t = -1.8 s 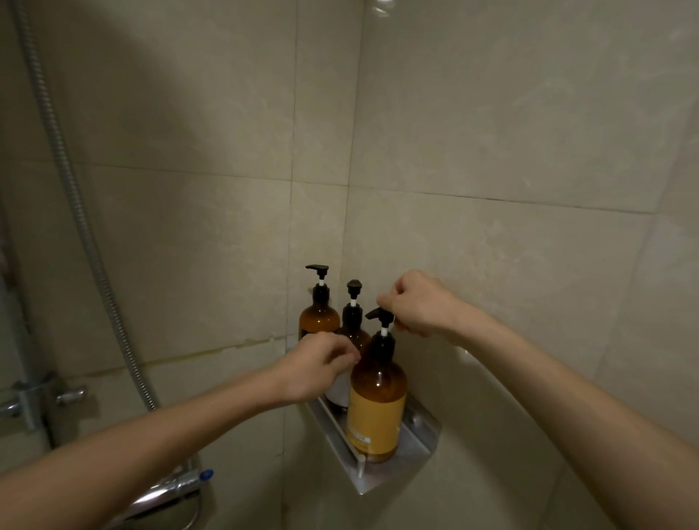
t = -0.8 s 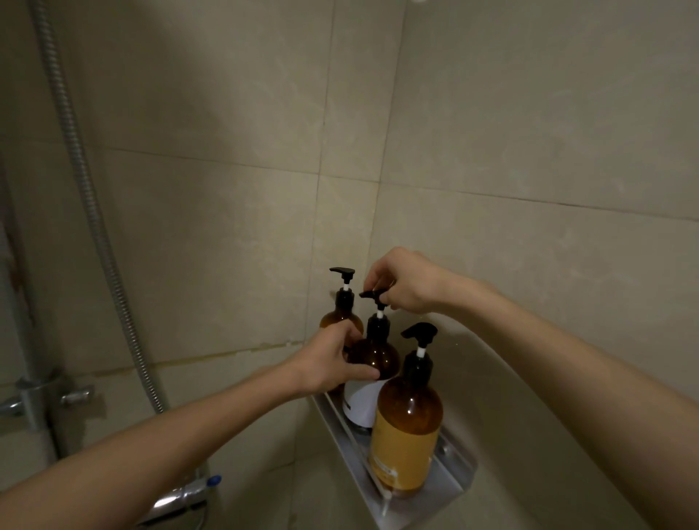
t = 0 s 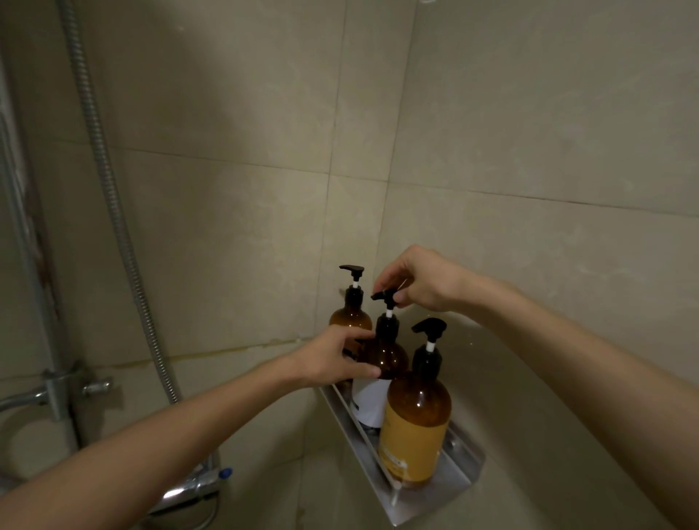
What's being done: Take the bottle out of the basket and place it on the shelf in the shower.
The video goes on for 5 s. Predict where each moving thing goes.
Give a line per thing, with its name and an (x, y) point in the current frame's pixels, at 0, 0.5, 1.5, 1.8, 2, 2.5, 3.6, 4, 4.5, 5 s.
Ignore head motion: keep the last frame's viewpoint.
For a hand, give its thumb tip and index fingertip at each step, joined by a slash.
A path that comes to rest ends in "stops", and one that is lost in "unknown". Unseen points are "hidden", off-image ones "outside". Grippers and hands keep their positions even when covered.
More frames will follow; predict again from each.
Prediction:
left hand: (380, 369)/(379, 335) (372, 326)/(373, 338) (375, 369)/(378, 334) (369, 365)/(377, 334) (368, 364)/(379, 335) (377, 375)/(377, 355) (432, 429)/(411, 357) (422, 427)/(408, 354) (336, 317)/(331, 294) (364, 335)/(339, 308)
right hand: (393, 297)/(371, 291) (398, 299)/(376, 295) (394, 299)/(374, 296) (396, 299)/(375, 297) (395, 297)/(374, 295) (445, 313)/(408, 297) (429, 333)/(408, 322) (425, 335)/(403, 321) (381, 276)/(375, 271) (352, 270)/(350, 263)

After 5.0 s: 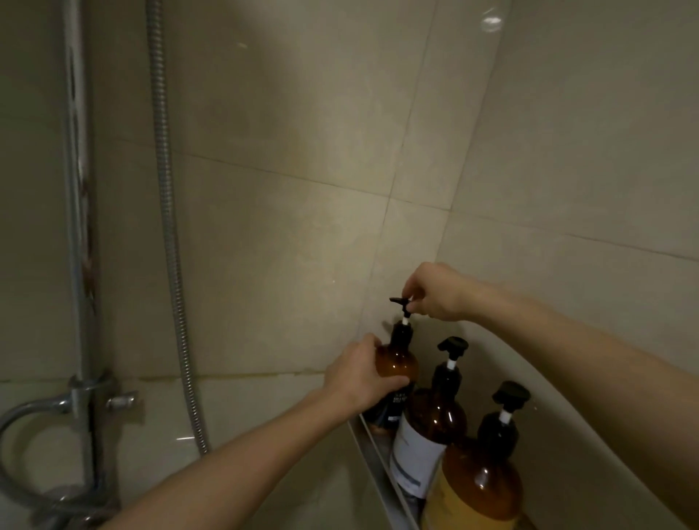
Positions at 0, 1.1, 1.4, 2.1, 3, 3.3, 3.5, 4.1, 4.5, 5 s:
amber pump bottle with yellow label: (478, 486) (478, 486) (478, 486) (478, 486) (478, 486) (478, 486) (478, 486) (469, 496) (466, 493) (457, 478)
left hand: (411, 380)/(382, 343) (389, 369)/(396, 343) (396, 374)/(395, 341) (399, 374)/(396, 337) (400, 382)/(399, 340) (382, 366)/(384, 327) (394, 403)/(391, 358) (428, 460)/(410, 379) (431, 454)/(436, 400) (422, 436)/(426, 382)
right hand: (404, 304)/(401, 295) (414, 306)/(398, 305) (413, 305)/(398, 302) (413, 307)/(398, 302) (400, 305)/(396, 289) (439, 242)/(423, 268) (529, 277)/(475, 285) (453, 512)/(480, 427) (453, 501)/(480, 442) (442, 484)/(475, 437)

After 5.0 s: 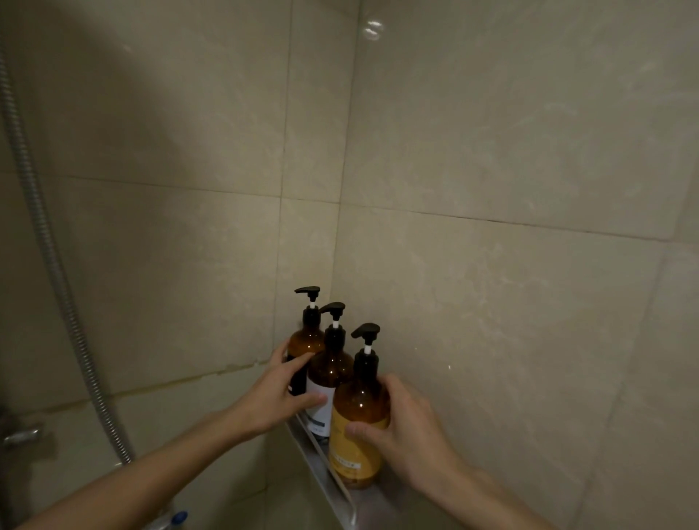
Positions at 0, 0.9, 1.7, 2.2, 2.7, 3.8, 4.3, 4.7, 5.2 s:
amber pump bottle with yellow label: (359, 419) (345, 399) stops
amber pump bottle with white label: (328, 381) (315, 365) (316, 364) (316, 364) (316, 364) (316, 365) (316, 359) stops
amber pump bottle with black label: (306, 349) (306, 349) (297, 341) stops
left hand: (329, 394)/(330, 350) (318, 379)/(323, 340) (316, 319)/(311, 304) (307, 315)/(299, 302) (311, 319)/(304, 299) (321, 379)/(315, 340) (318, 385)/(314, 352) (361, 423)/(331, 356) (362, 415)/(335, 364)
right hand: (341, 423)/(361, 380) (327, 401)/(345, 358) (330, 400)/(345, 355) (330, 399)/(346, 355) (327, 380)/(354, 333) (321, 308)/(308, 294) (337, 302)/(318, 287) (353, 325)/(332, 300) (344, 319)/(333, 304)

